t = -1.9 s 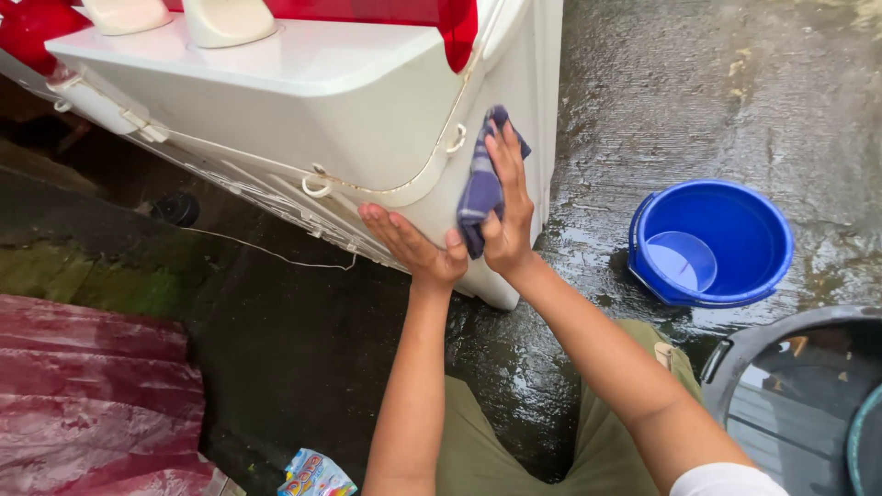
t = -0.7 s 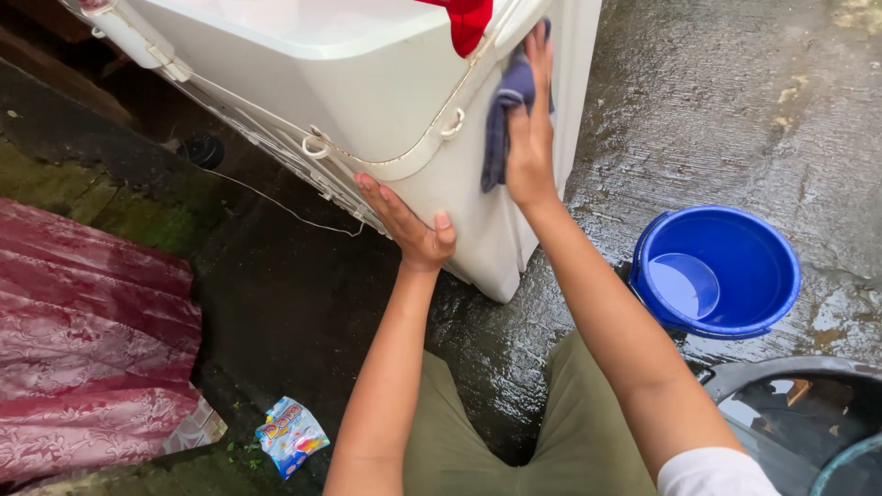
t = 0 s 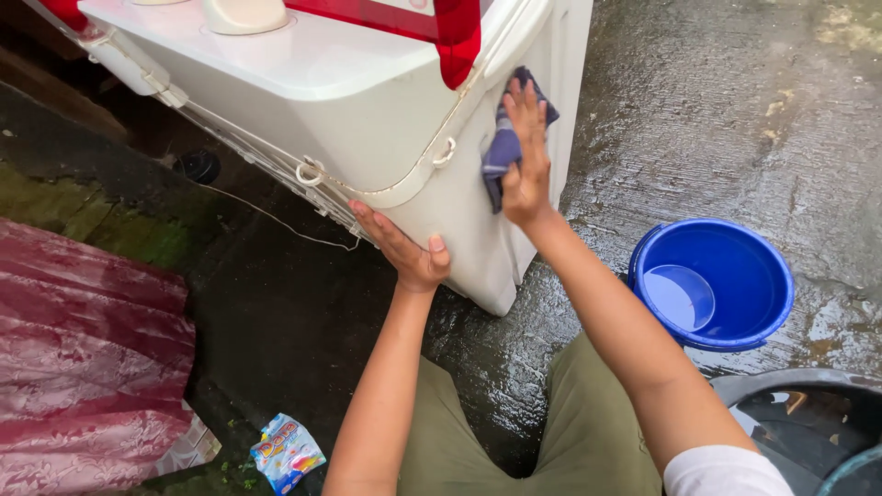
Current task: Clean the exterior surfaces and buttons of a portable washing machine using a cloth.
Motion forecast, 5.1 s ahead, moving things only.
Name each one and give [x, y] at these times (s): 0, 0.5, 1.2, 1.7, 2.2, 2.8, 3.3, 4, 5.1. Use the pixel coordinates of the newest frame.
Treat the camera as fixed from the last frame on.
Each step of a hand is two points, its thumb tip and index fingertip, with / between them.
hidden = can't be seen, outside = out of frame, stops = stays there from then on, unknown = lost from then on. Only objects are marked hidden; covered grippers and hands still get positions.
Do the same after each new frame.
blue plaid cloth: [513, 135] [497, 158] [523, 137] [477, 214] [463, 234] [472, 248] [437, 242] [434, 246] [426, 266]
left hand: [436, 235]/[375, 213] [435, 236]/[374, 214] [438, 233]/[378, 208] [425, 250]/[383, 209] [425, 272]/[390, 214] [428, 272]/[391, 212] [405, 276]/[396, 205] [448, 284]/[404, 235] [451, 291]/[423, 256]
right hand: [514, 162]/[514, 92] [486, 185]/[490, 119] [517, 158]/[521, 96] [459, 256]/[460, 201] [442, 269]/[451, 223] [458, 269]/[476, 221] [411, 261]/[432, 214] [481, 283]/[477, 242] [472, 259]/[498, 207]

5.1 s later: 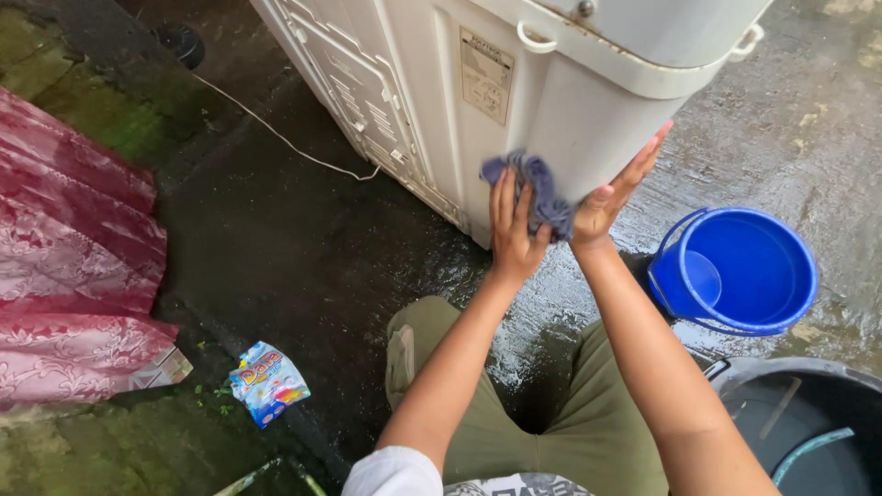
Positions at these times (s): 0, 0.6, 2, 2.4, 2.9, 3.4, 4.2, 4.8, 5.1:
blue plaid cloth: [531, 193] [474, 157] [473, 188] [492, 152] [507, 164] [605, 171] [596, 223] [583, 230] [608, 235]
left hand: [553, 225]/[531, 181] [475, 157]/[441, 131] [465, 179]/[435, 164] [523, 168]/[506, 123] [528, 168]/[496, 130] [674, 205]/[675, 154] [560, 260]/[556, 197] [552, 218]/[549, 193] [559, 242]/[565, 211]
right hand: [610, 190]/[658, 136] [606, 193]/[656, 145] [607, 199]/[662, 150] [609, 198]/[662, 149] [617, 194]/[664, 140] [657, 204]/[671, 140] [651, 222]/[647, 184] [580, 288]/[601, 270] [564, 291]/[596, 254]

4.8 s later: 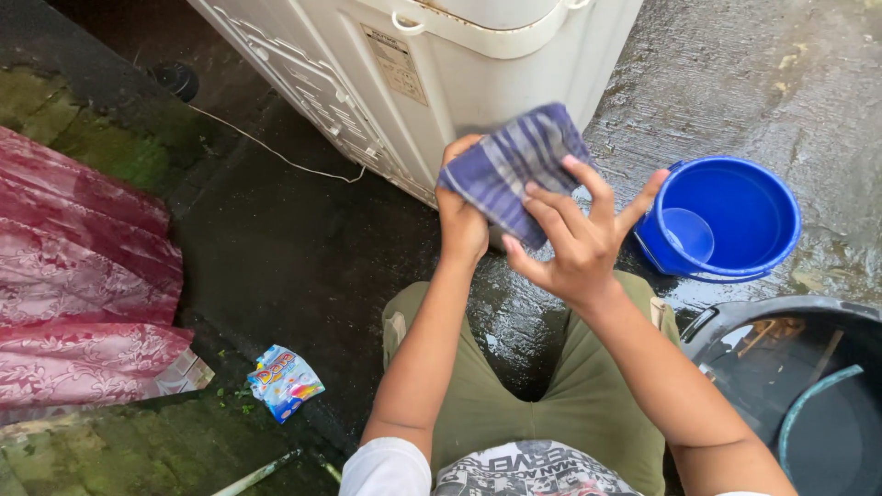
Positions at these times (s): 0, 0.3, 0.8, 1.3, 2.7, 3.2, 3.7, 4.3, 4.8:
blue plaid cloth: [515, 171] [534, 169] [534, 129] [519, 132] [521, 136] [498, 210] [531, 127] [527, 102] [553, 98]
left hand: [491, 167]/[485, 143] [497, 186]/[498, 156] [518, 159]/[513, 127] [466, 117]/[439, 70] [461, 161]/[465, 104] [460, 165]/[465, 107] [456, 155]/[442, 105] [489, 139]/[469, 42] [524, 95]/[465, 62]
right hand: [515, 223]/[529, 202] [499, 226]/[515, 184] [487, 175]/[539, 132] [494, 143]/[535, 102] [505, 137]/[577, 98] [492, 200]/[552, 166] [530, 117]/[570, 74] [505, 114]/[569, 33] [549, 101]/[577, 38]

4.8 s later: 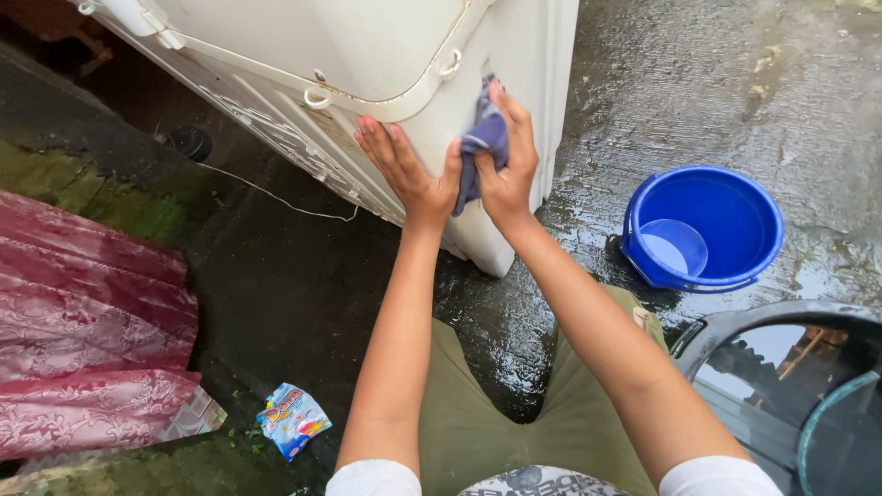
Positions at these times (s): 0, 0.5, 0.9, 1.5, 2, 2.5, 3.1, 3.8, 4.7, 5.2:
blue plaid cloth: [481, 141] [473, 120] [471, 124] [437, 154] [429, 163] [372, 70] [431, 150] [424, 181] [448, 228] [433, 228]
left hand: [456, 140]/[391, 124] [443, 141]/[393, 117] [439, 176]/[399, 110] [412, 207]/[395, 126] [360, 212]/[373, 129] [290, 226]/[274, 150] [289, 253]/[275, 197] [447, 205]/[393, 178] [466, 237]/[471, 241] [445, 232]/[454, 234]
right hand: [479, 143]/[491, 91] [462, 127]/[491, 62] [461, 129]/[479, 65] [430, 178]/[419, 133] [400, 185]/[402, 141] [337, 105]/[279, 37] [407, 173]/[379, 142] [460, 192]/[479, 154] [475, 225]/[529, 182] [474, 225]/[524, 182]

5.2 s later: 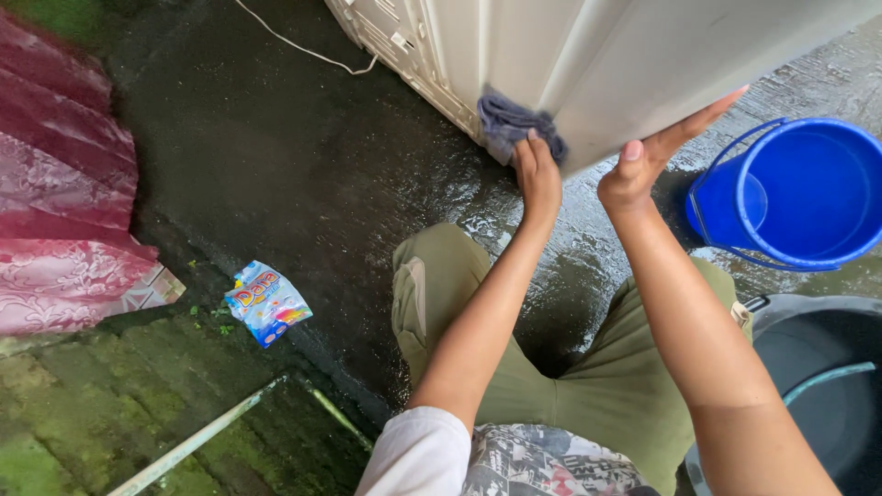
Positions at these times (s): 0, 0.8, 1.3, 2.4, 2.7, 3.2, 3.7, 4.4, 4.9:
blue plaid cloth: [518, 125] [570, 105] [555, 122] [673, 86] [658, 102] [644, 127] [715, 57] [719, 17] outside
left hand: [540, 137]/[542, 140] [595, 137]/[578, 92] [594, 148]/[586, 117] [680, 159]/[726, 127] [609, 137]/[581, 90] [613, 145]/[605, 122] [657, 111]/[697, 40] [669, 32]/outside [651, 28]/outside
right hand: [632, 149]/[734, 102] [647, 147]/[743, 82] [638, 146]/[714, 72] [642, 140]/[733, 66] [602, 147]/[723, 65] [662, 193]/[690, 122] [697, 100]/[781, 24] [723, 19]/outside outside

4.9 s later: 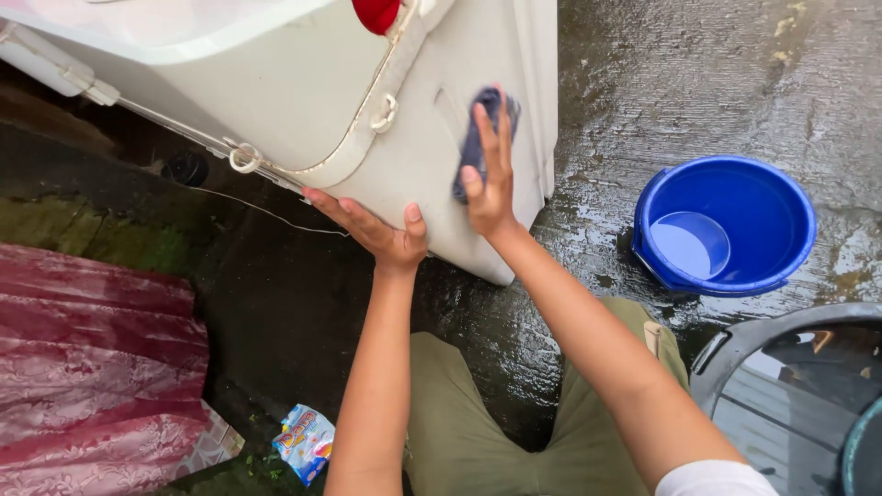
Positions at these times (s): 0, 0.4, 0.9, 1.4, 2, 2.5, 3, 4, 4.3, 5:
blue plaid cloth: [482, 142] [467, 142] [484, 212] [485, 243] [483, 240] [464, 219] [485, 225] [459, 253] [440, 186] [467, 129]
left hand: [412, 205]/[342, 201] [409, 203]/[337, 197] [412, 201]/[343, 195] [396, 238]/[346, 204] [404, 245]/[352, 207] [402, 256]/[373, 191] [389, 280]/[394, 217] [358, 292]/[352, 238] [367, 284]/[357, 222] [437, 176]/[352, 170]
right hand: [468, 166]/[480, 104] [445, 166]/[461, 106] [470, 216]/[486, 178] [479, 243]/[491, 210] [480, 240]/[491, 207] [435, 248]/[448, 221] [449, 249]/[450, 239] [446, 265]/[416, 252] [412, 228]/[382, 223] [446, 156]/[463, 97]

